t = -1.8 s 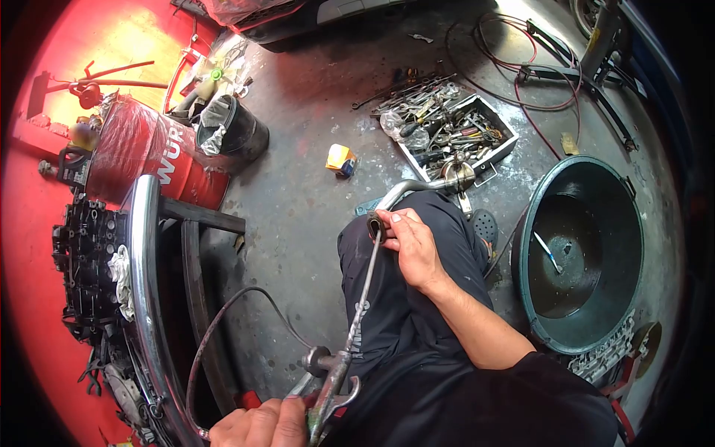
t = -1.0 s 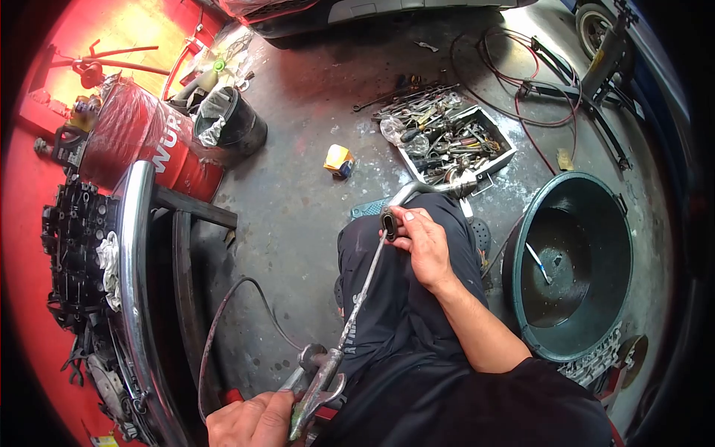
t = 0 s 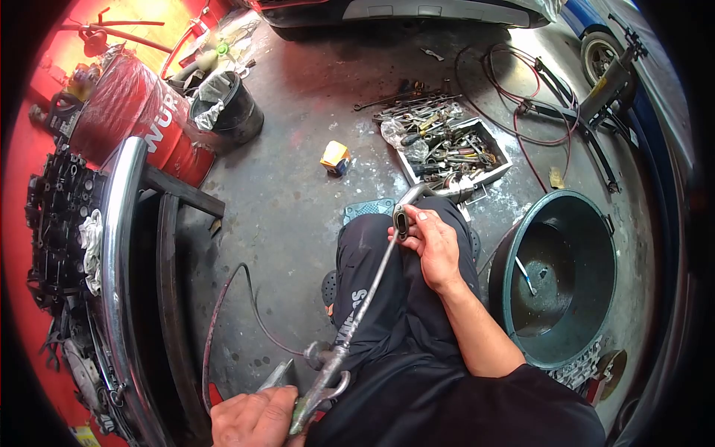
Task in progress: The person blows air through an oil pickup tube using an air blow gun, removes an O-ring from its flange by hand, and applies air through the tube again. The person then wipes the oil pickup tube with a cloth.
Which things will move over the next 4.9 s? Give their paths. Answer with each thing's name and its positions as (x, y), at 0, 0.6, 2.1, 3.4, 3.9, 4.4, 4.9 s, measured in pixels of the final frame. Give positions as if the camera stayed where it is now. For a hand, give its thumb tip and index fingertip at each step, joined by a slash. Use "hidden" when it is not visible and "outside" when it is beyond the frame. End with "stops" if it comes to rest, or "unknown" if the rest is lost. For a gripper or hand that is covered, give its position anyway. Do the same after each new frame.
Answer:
metal air blow gun with long nozzle: (335, 358) (336, 362) (277, 366) (369, 307) (391, 309) (402, 377) (381, 395)
bent metal oil pickup tube: (416, 192) (414, 192) (384, 227) stops
left hand: (293, 413)/(292, 388) (299, 415)/(296, 389) (248, 414)/(239, 395) (363, 356)/(323, 323) (381, 347)/(320, 316) outside/(360, 409) outside/(341, 425)
right hand: (422, 212)/(404, 210) (423, 212)/(404, 208) (388, 280)/(384, 256) (377, 279)/(380, 261) (376, 281)/(380, 260) (396, 283)/(380, 258) (395, 282)/(383, 264)

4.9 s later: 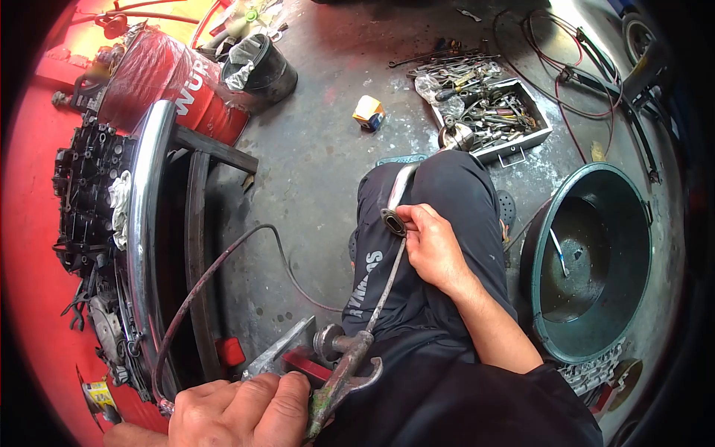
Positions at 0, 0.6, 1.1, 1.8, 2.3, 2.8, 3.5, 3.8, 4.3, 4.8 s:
metal air blow gun with long nozzle: (355, 351) (209, 274) (302, 243) (305, 261) (274, 316) (271, 318) (293, 330) (293, 336) (303, 336) (310, 330)
bent metal oil pickup tube: (403, 177) (404, 174) (404, 174) (401, 173) (397, 173) (395, 174) (386, 172) (386, 175) (384, 175) (367, 182)
left hand: (289, 414)/(297, 377) (207, 329)/(199, 306) (297, 266)/(294, 259) (292, 292)/(289, 277) (252, 350)/(245, 326) (248, 350)/(241, 332) (280, 361)/(266, 344) (277, 364)/(267, 351) (289, 366)/(276, 348) (304, 359)/(288, 343)
right hand: (413, 234)/(401, 213) (404, 231)/(406, 214) (398, 230)/(411, 218) (396, 228)/(407, 213) (394, 226)/(400, 213) (392, 228)/(400, 208) (397, 228)/(384, 202) (399, 230)/(384, 203) (393, 226)/(382, 200) (367, 198)/(360, 178)

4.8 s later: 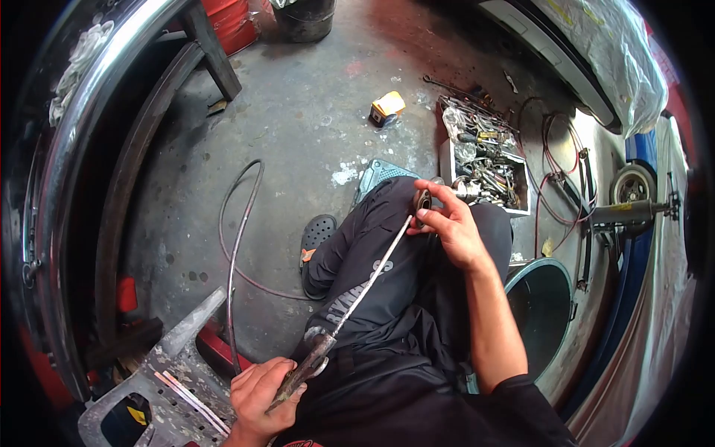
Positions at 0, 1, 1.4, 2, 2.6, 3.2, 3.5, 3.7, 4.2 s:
metal air blow gun with long nozzle: (320, 350) (379, 355) (416, 364) (405, 360) (393, 356) (403, 370) (378, 364) (380, 362) (380, 357)
bent metal oil pickup tube: (427, 199) (470, 227) (474, 236) (465, 231) (465, 232) (469, 231) (468, 229) stops
left hand: (303, 383)/(287, 362) (336, 399)/(326, 363) (376, 413)/(373, 381) (362, 404)/(361, 376) (353, 396)/(355, 369) (363, 405)/(370, 383) (341, 395)/(348, 372) (340, 393)/(346, 369) (344, 386)/(344, 367)
right hand: (420, 216)/(417, 189) (538, 231)/(517, 221) (534, 250)/(509, 246) (510, 253)/(498, 246) (517, 248)/(499, 239) (519, 247)/(504, 227) (509, 256)/(499, 227) (511, 253)/(500, 227) (513, 249)/(498, 226)

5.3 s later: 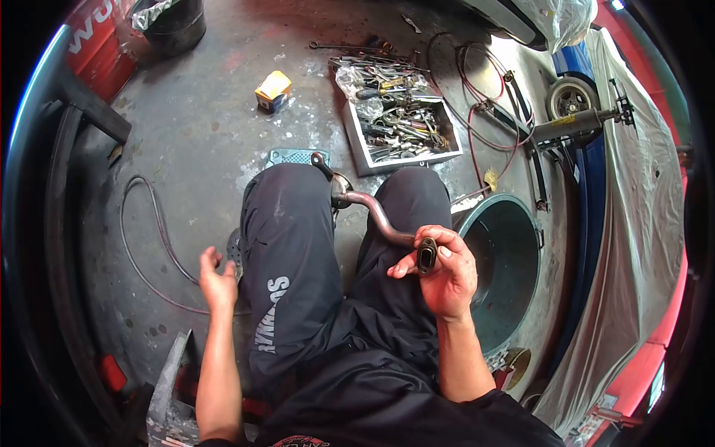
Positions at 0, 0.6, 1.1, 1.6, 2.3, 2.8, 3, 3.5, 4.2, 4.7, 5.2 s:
left hand: (233, 269)/(216, 249) (399, 291)/(398, 259) (400, 286)/(398, 263) (399, 285)/(400, 263) (401, 283)/(402, 267) (399, 286)/(403, 263) (398, 285)/(403, 264) (401, 279)/(402, 266) (404, 286)/(406, 276) (399, 280)/(404, 262) (399, 272)/(400, 265)
right hand: (446, 249)/(425, 233) (421, 263)/(408, 248) (418, 267)/(405, 251) stops

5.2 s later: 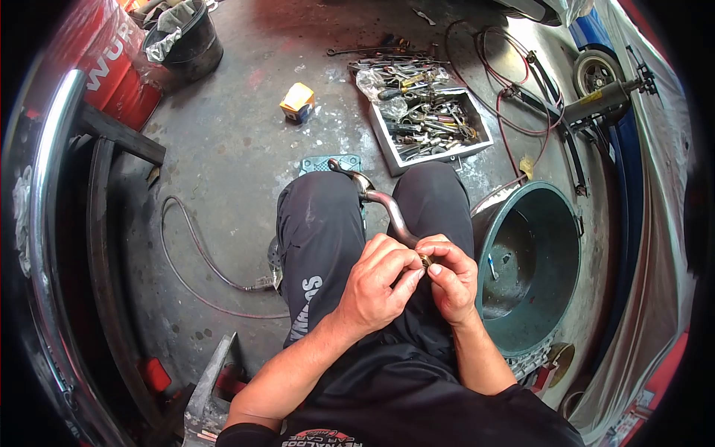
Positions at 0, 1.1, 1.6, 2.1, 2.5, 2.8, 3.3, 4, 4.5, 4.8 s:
bent metal oil pickup tube: (394, 212) (395, 217) (387, 226) (421, 198) (417, 201) (409, 189) (390, 192) (369, 200) (360, 222) (361, 219)
small black rubber O-ring: (426, 261) (364, 259) (356, 256) (362, 261) (371, 258) (369, 244) (363, 237) (356, 231) stops
left hand: (416, 271)/(415, 265) (360, 246)/(371, 245) (345, 254)/(341, 245) (348, 263)/(356, 258) (360, 263)/(366, 259) (359, 248)/(364, 241) (356, 243)/(358, 238) (348, 230)/(351, 236) (356, 237)/(354, 217) (327, 216)/(339, 224)
right hand: (432, 268)/(421, 253) (441, 246)/(431, 211) (362, 270)/(364, 247) (389, 265)/(369, 251) (393, 263)/(376, 251) (388, 249)/(374, 234) (373, 245)/(367, 230) (365, 241)/(364, 227) (366, 239)/(366, 235) (367, 235)/(366, 237)

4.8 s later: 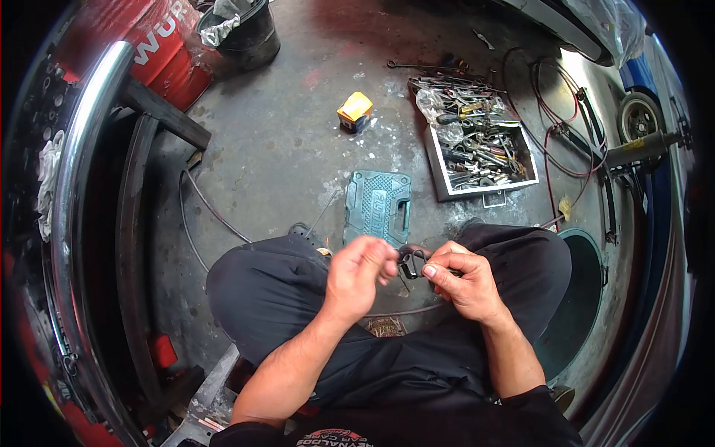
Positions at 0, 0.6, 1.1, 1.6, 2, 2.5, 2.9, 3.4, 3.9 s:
bent metal oil pickup tube: (421, 255) (441, 231) (422, 242) (433, 235) (425, 258) (420, 254) (421, 245) (430, 285) (418, 275)
small black rubber O-ring: (417, 263) (421, 264) (417, 261) (418, 252) (422, 261) (422, 264) (421, 267) (431, 274) (423, 265)
left hand: (391, 249)/(400, 257) (411, 273)/(404, 270) (409, 263)/(413, 253) (407, 269)/(409, 256) (410, 269)/(411, 256) (400, 270)/(410, 259) (410, 270)/(414, 262) (413, 288)/(422, 274) (416, 284)/(418, 266)
right hand: (425, 273)/(423, 273) (426, 267)/(423, 254) (422, 266)/(418, 250) (426, 263)/(428, 246) (427, 262)/(424, 271) (426, 266)/(426, 272) (426, 266)/(426, 271) (435, 269)/(432, 282) (429, 267)/(426, 274)

